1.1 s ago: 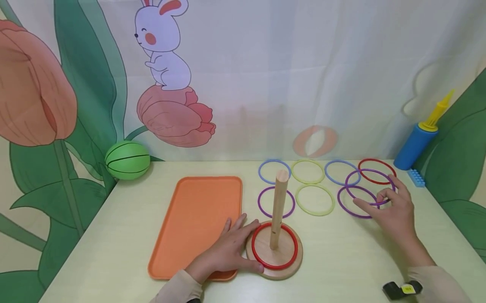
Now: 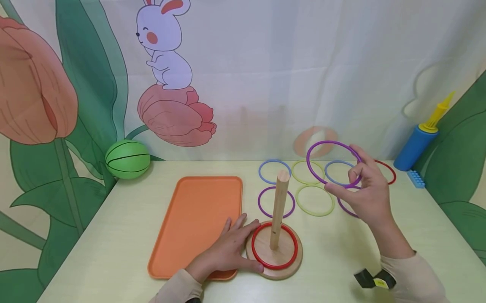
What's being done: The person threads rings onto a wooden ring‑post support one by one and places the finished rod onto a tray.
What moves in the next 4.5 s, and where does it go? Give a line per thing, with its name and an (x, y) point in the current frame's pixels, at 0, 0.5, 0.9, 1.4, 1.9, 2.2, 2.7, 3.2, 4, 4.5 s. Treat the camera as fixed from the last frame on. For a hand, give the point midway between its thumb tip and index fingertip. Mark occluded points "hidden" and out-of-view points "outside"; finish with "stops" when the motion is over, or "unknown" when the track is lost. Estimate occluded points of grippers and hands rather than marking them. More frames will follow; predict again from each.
purple ring: (334, 164) (335, 160) (331, 165) (311, 176) (300, 182) (297, 185) (295, 189) (293, 196) (293, 208) (291, 215)
right hand: (332, 182) (335, 179) (329, 182) (314, 196) (307, 204) (306, 210) (302, 215) (302, 220) (302, 230) (298, 236)

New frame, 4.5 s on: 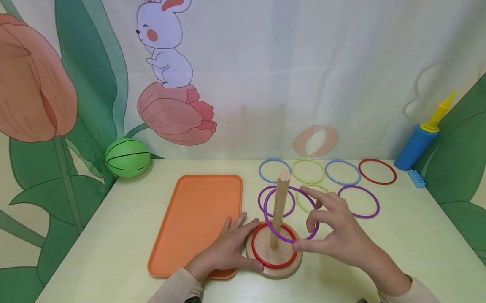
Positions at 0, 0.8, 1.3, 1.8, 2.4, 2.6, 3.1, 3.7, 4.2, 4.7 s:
purple ring: (291, 215) (288, 222) (289, 229) (282, 236) (276, 244) stops
right hand: (299, 235) (289, 238) (290, 242) (285, 248) (279, 252) stops

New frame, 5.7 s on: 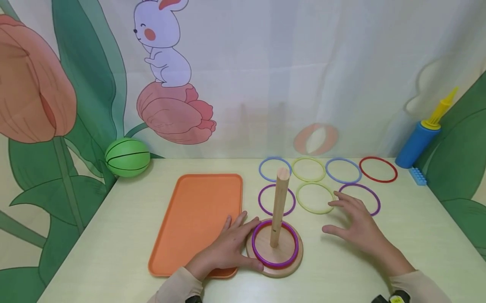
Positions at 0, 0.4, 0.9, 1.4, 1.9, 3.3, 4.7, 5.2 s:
purple ring: (359, 199) (359, 199) (359, 199) (359, 199) (359, 200) (360, 200) (363, 188) (357, 179)
right hand: (319, 212) (335, 203) (350, 200) (351, 200) (350, 202) (351, 201) (357, 191) (353, 186)

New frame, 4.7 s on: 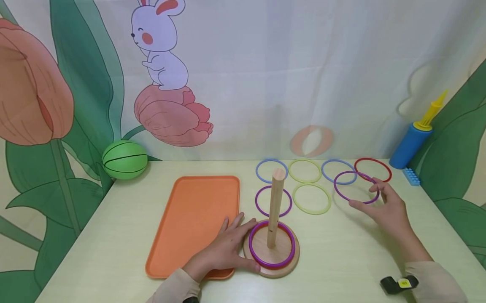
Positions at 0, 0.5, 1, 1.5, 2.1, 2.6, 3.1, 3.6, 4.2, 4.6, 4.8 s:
purple ring: (357, 188) (350, 180) (350, 175) (349, 177) (347, 168) (336, 163) (312, 165) (296, 171) (288, 190) (284, 199) (283, 202)
right hand: (352, 191) (348, 187) (349, 184) (351, 187) (353, 190) (344, 186) (325, 189) (310, 197) (304, 212) (301, 220) (301, 222)

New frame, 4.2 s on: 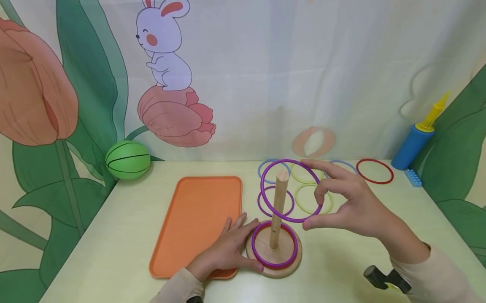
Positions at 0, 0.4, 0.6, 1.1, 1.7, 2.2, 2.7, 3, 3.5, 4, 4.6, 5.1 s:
purple ring: (292, 191) (288, 200) (287, 203) (287, 209) (285, 215) (282, 219) (280, 223) (279, 225) (279, 228) (277, 234) (274, 242) (275, 242)
right hand: (308, 213) (305, 221) (304, 223) (303, 228) (300, 234) (296, 238) (294, 241) (293, 241) (292, 244) (289, 248) (284, 251) (285, 252)

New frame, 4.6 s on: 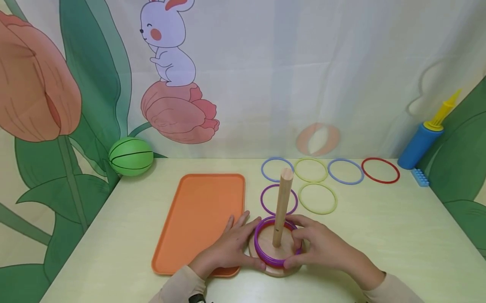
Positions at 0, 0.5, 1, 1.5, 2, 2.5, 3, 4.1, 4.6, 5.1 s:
yellow-green ring: (318, 199) (318, 199) (318, 199) (318, 199) (318, 199) (318, 199) (328, 203) (330, 203) (331, 202) (333, 196)
right hand: (288, 250) (289, 251) (286, 249) (285, 236) (307, 211) (321, 208) (327, 215) (328, 213) (329, 211) (330, 204)

